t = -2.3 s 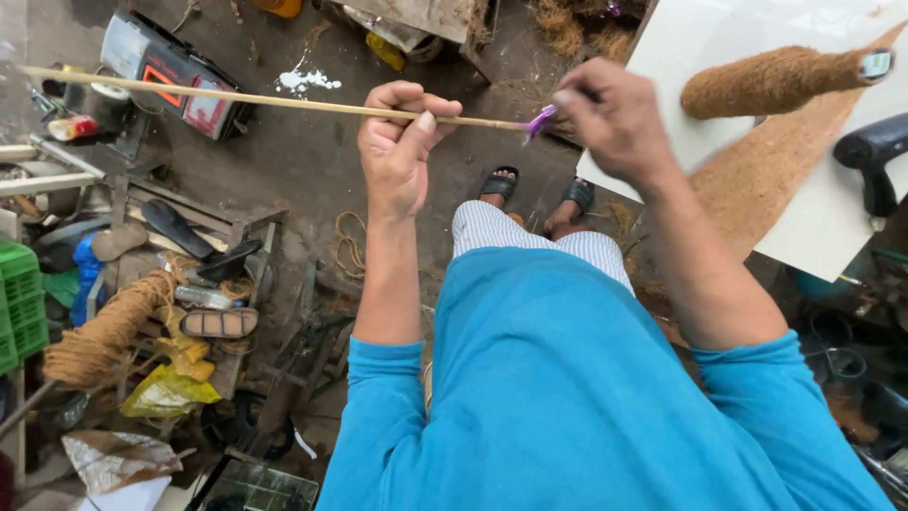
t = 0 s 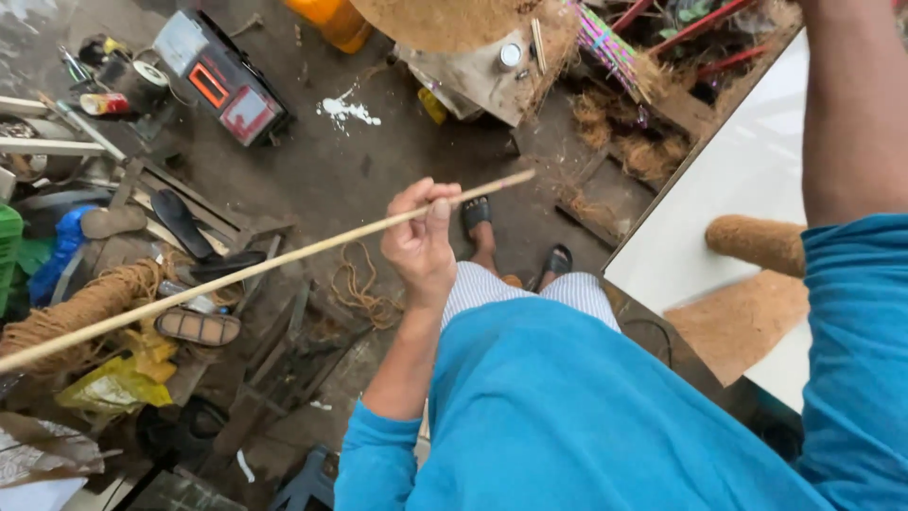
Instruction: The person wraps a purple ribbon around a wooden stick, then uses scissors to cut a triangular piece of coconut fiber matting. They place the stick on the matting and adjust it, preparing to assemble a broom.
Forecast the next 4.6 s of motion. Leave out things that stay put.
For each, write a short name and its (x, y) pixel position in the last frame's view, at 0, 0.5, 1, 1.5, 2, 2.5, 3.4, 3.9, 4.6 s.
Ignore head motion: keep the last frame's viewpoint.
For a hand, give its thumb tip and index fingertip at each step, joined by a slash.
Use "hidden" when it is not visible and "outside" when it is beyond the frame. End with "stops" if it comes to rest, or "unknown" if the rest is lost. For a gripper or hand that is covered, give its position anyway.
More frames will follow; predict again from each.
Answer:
long thin wooden stick: (263, 267) (273, 168) (295, 180) (320, 181) (365, 183) (376, 174) (287, 115) (355, 114) (283, 146)
left hand: (441, 199)/(428, 179) (412, 133)/(405, 116) (410, 127)/(403, 113) (411, 133)/(403, 121) (426, 142)/(420, 130) (421, 152)/(413, 139) (442, 136)/(439, 126) (444, 140)/(446, 123) (444, 154)/(441, 161)

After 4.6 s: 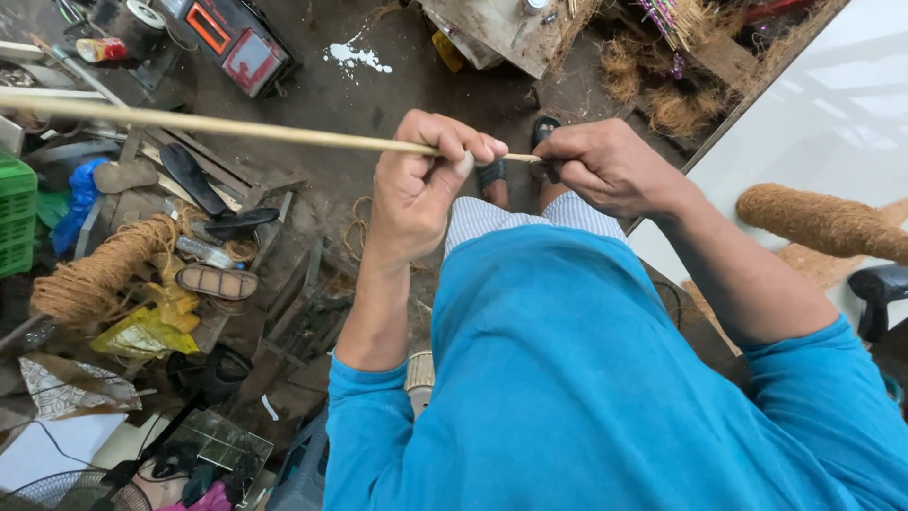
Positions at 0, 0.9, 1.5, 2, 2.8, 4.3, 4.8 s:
long thin wooden stick: (291, 135) (342, 91) (356, 89) (293, 91) (287, 149) (310, 225) (308, 212)
right hand: (555, 155)/(532, 169) (535, 178)/(559, 183) (519, 190)/(556, 187) (574, 162)/(572, 174) (531, 163)/(550, 157) (534, 129)/(544, 132) (552, 131)/(546, 124)

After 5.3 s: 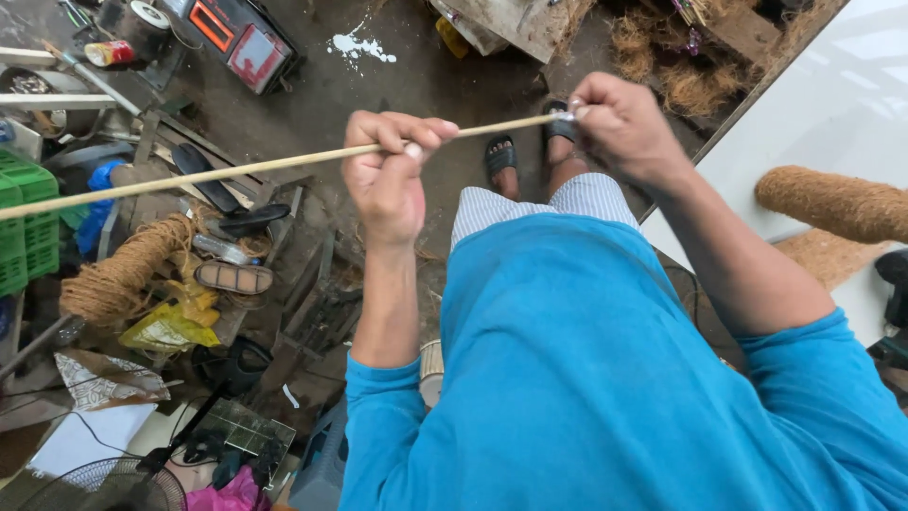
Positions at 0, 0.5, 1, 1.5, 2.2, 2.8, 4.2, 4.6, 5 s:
long thin wooden stick: (298, 160) (398, 30) (824, 219) outside (850, 358) (814, 301) hidden hidden (759, 271)
triangular coconut fiber mat: (820, 257) (820, 257) (820, 257) (820, 257) (893, 320) (757, 255) (813, 193) (825, 208) (811, 224)
twine-wrapped bottle: (837, 203) (837, 203) (837, 203) (837, 203) (837, 203) (837, 203) hidden outside hidden
left hand: (423, 152)/(408, 155) (481, 113)/(483, 83) (674, 231)/(681, 233) (733, 294)/(734, 267) (790, 335)/(815, 322) (675, 297)/(682, 268) (720, 214)/(728, 175) (724, 246)/(732, 220) (697, 262)/(692, 251)
right hand: (581, 113)/(574, 125) (647, 119)/(644, 101) (853, 208)/(814, 197) outside (823, 345)/(837, 350) (803, 310)/(809, 302) unknown

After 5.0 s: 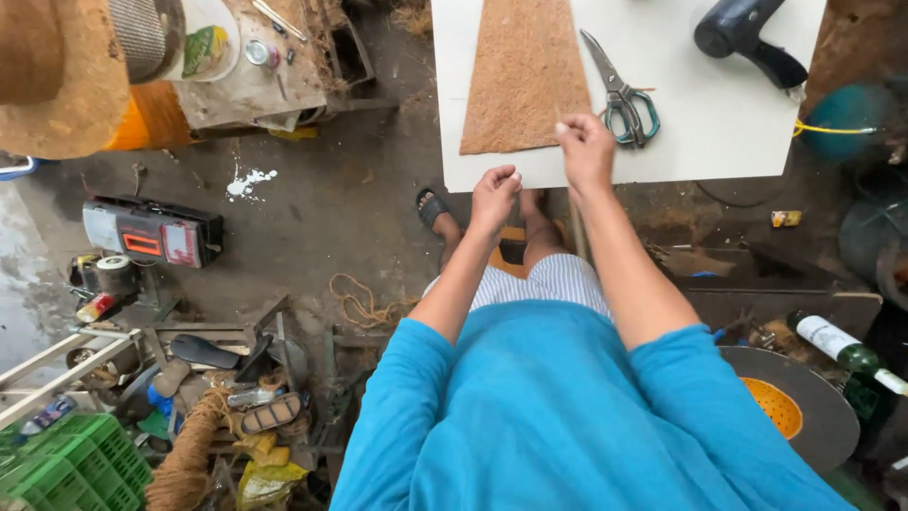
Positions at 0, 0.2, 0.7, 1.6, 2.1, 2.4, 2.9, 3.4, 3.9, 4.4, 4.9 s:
long thin wooden stick: (565, 149) (534, 151) (527, 151) (542, 149) (569, 140) (564, 138) (514, 167) (524, 167) (493, 128) (523, 103) (556, 70)
triangular coconut fiber mat: (525, 78) (525, 78) (525, 78) (525, 78) (513, 90) (506, 86) (504, 92) (492, 81) (492, 81) (492, 81) (530, 26)
left hand: (515, 179)/(513, 171) (516, 176)/(510, 167) (510, 161)/(504, 157) (509, 162)/(505, 155) (503, 156)/(510, 151) (506, 133)/(501, 145) (510, 136)/(496, 145) (508, 136)/(490, 147) (486, 120)/(489, 95) (464, 19)/(482, 21) (505, 80)/(490, 47)
right hand: (554, 130)/(559, 124) (532, 128)/(533, 131) (527, 139)/(530, 135) (551, 128)/(544, 122) (578, 119)/(575, 120) (568, 111)/(566, 111) (517, 148)/(519, 146) (526, 142)/(525, 138) (506, 156)/(496, 153) (541, 189)/(534, 185) (553, 120)/(561, 108)

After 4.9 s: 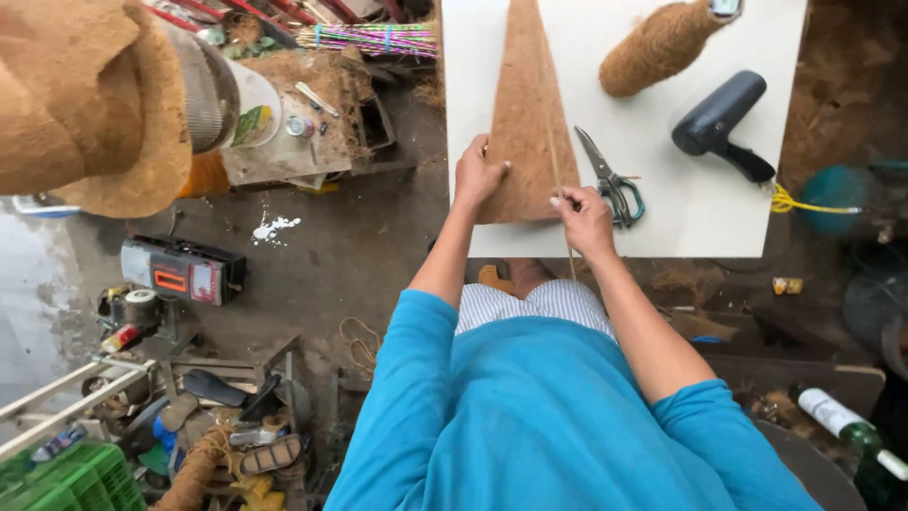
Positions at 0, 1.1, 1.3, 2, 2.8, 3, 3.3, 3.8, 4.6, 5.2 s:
long thin wooden stick: (555, 159) (513, 147) (511, 149) (512, 147) (521, 175) stops
triangular coconut fiber mat: (529, 135) (495, 146) (495, 149) (498, 146) (498, 165) stops
left hand: (511, 165)/(499, 137) (482, 203)/(461, 168) (483, 205)/(464, 167) stops
right hand: (552, 200)/(559, 190) (512, 177)/(521, 176) (510, 176)/(519, 176) (510, 175)/(517, 176) (521, 208)/(529, 211) (525, 211)/(529, 207) stops

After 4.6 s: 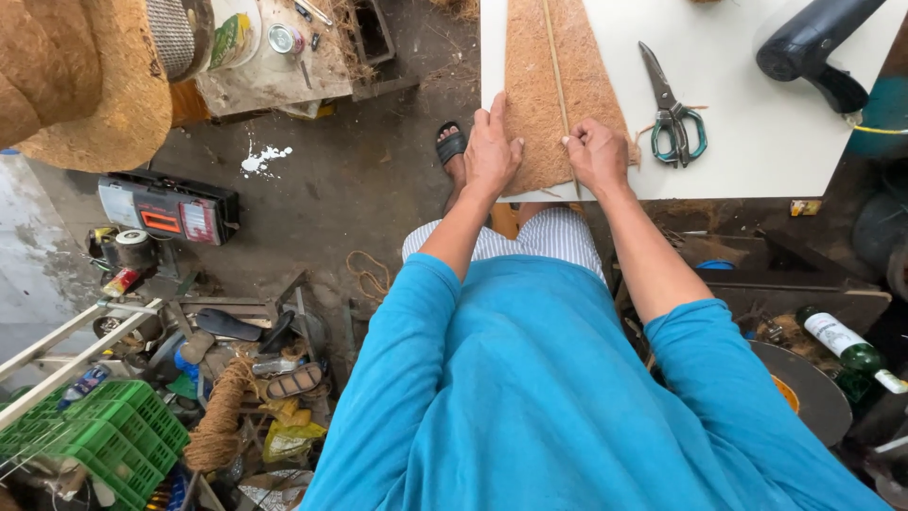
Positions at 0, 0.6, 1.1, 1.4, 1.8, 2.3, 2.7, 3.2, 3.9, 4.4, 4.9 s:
long thin wooden stick: (562, 97) (562, 94) (562, 91) (561, 94) (567, 88) (592, 85) (645, 65) hidden hidden (587, 188) (587, 188)
triangular coconut fiber mat: (553, 94) (553, 91) (553, 90) (552, 92) (558, 88) (541, 96) (494, 89) (498, 108) (579, 94) (583, 95) (585, 99)
left hand: (520, 143)/(501, 93) (521, 143)/(502, 92) (521, 143)/(502, 92) (520, 144)/(501, 93) (535, 133)/(502, 95) (517, 132)/(513, 97) (446, 132)/(445, 99) (485, 120)/(486, 76) (545, 124)/(542, 99) (544, 94)/(533, 85) (532, 107)/(532, 73)
right hand: (569, 141)/(570, 141) (571, 140)/(572, 140) (572, 138)/(572, 140) (569, 137)/(572, 143) (570, 134)/(578, 139) (594, 140)/(593, 133) (664, 115)/(659, 104) (576, 184)/(548, 153) (672, 136)/(642, 144) (640, 125)/(639, 119) (649, 124)/(649, 112)

